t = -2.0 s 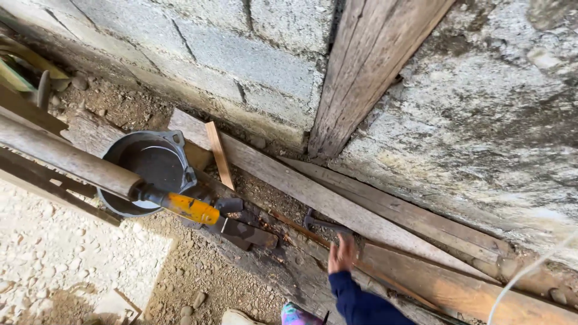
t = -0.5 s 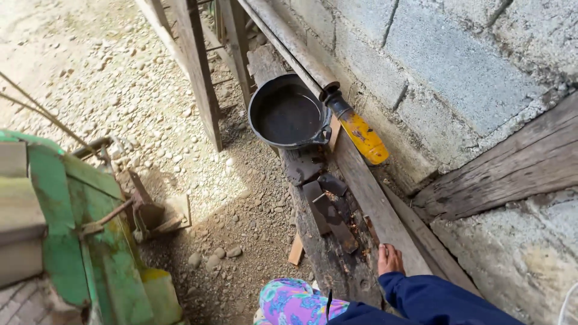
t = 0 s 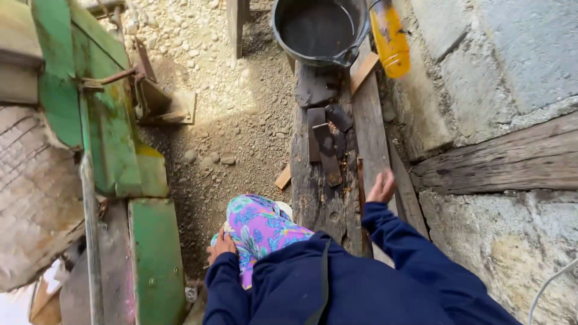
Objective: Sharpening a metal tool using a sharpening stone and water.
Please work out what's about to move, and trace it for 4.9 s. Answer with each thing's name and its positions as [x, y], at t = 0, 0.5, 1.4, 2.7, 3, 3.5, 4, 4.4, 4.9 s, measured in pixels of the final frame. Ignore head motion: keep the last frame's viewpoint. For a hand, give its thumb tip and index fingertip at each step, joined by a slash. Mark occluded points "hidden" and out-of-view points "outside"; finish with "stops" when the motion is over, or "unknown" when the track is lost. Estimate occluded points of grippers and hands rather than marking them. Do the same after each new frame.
flat metal plane blade: [327, 154] [327, 154] [329, 145] [338, 143] [336, 145] [337, 154] [335, 144] [331, 133] [334, 132]
left hand: [228, 231]/[222, 226] [224, 240]/[210, 240] [224, 246]/[209, 246] [229, 247]/[212, 250] [227, 251]/[211, 252] [232, 250]/[215, 252] [234, 249]/[217, 248] [235, 263]/[221, 266] [237, 282]/[232, 291]
right hand: [381, 174]/[388, 168] [335, 134]/[340, 125] [329, 161]/[334, 136] [342, 152]/[329, 140] [345, 153]/[331, 143] [346, 160]/[330, 150] [345, 153]/[331, 144] [340, 143]/[327, 133] [340, 145]/[328, 132]

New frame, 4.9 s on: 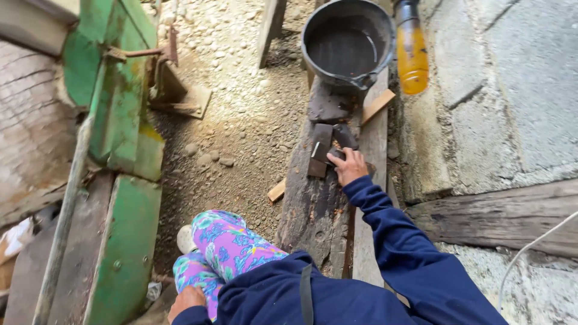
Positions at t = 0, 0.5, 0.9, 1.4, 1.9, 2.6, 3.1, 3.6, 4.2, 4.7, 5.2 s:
left hand: [201, 286]/[193, 294] [214, 306]/[206, 309] [234, 271]/[221, 270] [272, 238]/[258, 229] [191, 184]/[185, 180] [176, 276]/[180, 273] [172, 305]/[182, 298] [178, 320]/[183, 309] [179, 299]/[181, 288] [180, 282]/[177, 285] [192, 245]/[169, 238]

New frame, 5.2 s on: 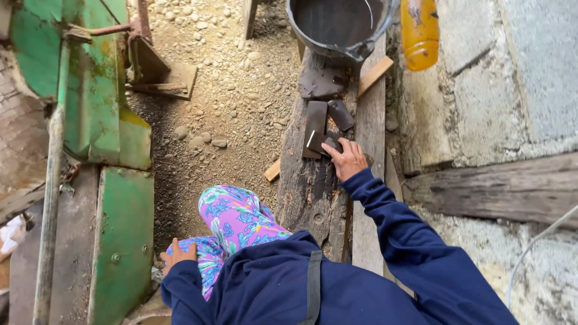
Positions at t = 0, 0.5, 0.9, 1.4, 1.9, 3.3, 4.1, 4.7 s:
flat metal plane blade: [333, 148] [335, 150] [338, 134] [337, 131] [332, 139] [338, 146] [337, 148] [339, 152]
left hand: [194, 242]/[171, 238] [205, 239]/[179, 239] [205, 246]/[180, 247] [205, 246]/[182, 248] [206, 246]/[185, 249] [182, 255]/[183, 252] [230, 237]/[215, 240] [218, 243]/[215, 238]
right hand: [337, 158]/[324, 143] [338, 160]/[325, 145] [343, 144]/[330, 130] [341, 143]/[329, 129] [337, 151]/[326, 137] [342, 157]/[330, 142] [341, 159]/[330, 146] [341, 163]/[331, 149]

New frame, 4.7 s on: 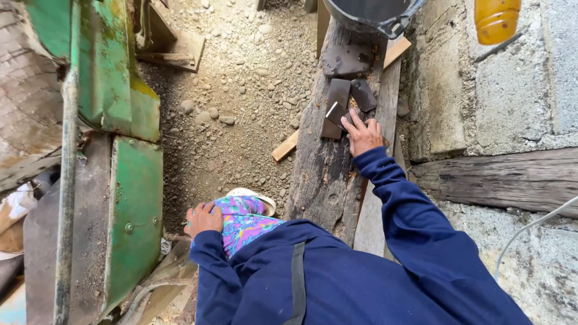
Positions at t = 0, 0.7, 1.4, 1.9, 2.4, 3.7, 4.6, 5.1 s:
flat metal plane blade: [350, 123] [352, 118] [362, 108] [365, 113] [347, 125] [340, 125] [340, 127] [354, 114]
left hand: [216, 208]/[212, 203] [228, 185]/[225, 177] [229, 232]/[227, 222] [216, 211]/[216, 204] [168, 161]/[166, 162] unknown
right hand: [351, 134]/[343, 118] [353, 133]/[346, 114] [361, 124]/[357, 101] [366, 127]/[357, 100] [353, 139]/[338, 112] [347, 135]/[329, 113] [346, 136]/[330, 116] [358, 128]/[344, 102]

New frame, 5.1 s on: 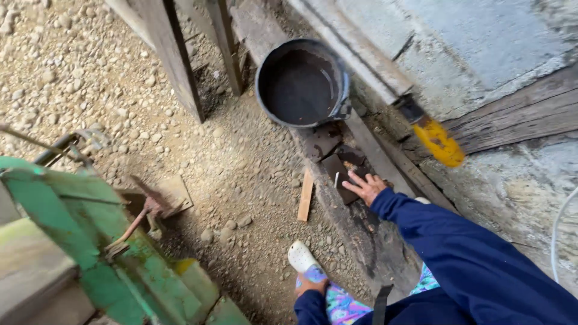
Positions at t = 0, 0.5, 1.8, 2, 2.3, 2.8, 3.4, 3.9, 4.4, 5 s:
flat metal plane blade: [356, 184] [355, 168] [352, 160] [351, 163] [355, 168] [358, 160] [357, 166] [353, 162] [379, 174] [372, 173]
left hand: [328, 275]/[299, 271] [304, 263]/[285, 278] [322, 267]/[293, 272] [318, 270]/[289, 284] [307, 261]/[285, 287] [307, 252]/[285, 276] [306, 255]/[285, 278] [305, 254]/[285, 278] [350, 198]/[324, 199] [355, 191]/[333, 192]
right hand: [367, 191]/[343, 181] [364, 173]/[344, 165] [361, 170]/[340, 163] [360, 170]/[340, 165] [363, 172]/[345, 169] [368, 165]/[347, 162] [365, 167]/[345, 167] [364, 166]/[342, 162] [374, 181]/[374, 163] [373, 185]/[367, 172]

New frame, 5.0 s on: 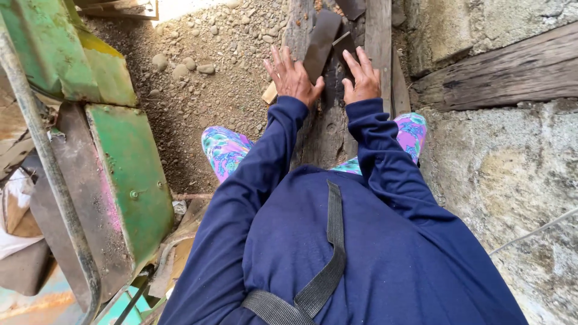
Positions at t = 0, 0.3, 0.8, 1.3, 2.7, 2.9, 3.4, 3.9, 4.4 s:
flat metal plane blade: [351, 61] [344, 65] [345, 75] [346, 85] [340, 74] [345, 55] [346, 44] [342, 56] [331, 72]
left hand: [321, 77]/[295, 65] [177, 70]/[129, 56] [60, 116]/[37, 140] [66, 140]/[59, 153] [54, 151]/[47, 168] [55, 152]/[46, 169] [57, 150]/[49, 166] stops
right hand: [345, 83]/[345, 52] [342, 88]/[336, 60] [345, 93]/[333, 70] [349, 99]/[330, 82] [348, 84]/[329, 73] [351, 70]/[332, 58] [347, 57]/[330, 45] [346, 68]/[327, 59] [339, 81]/[322, 72]

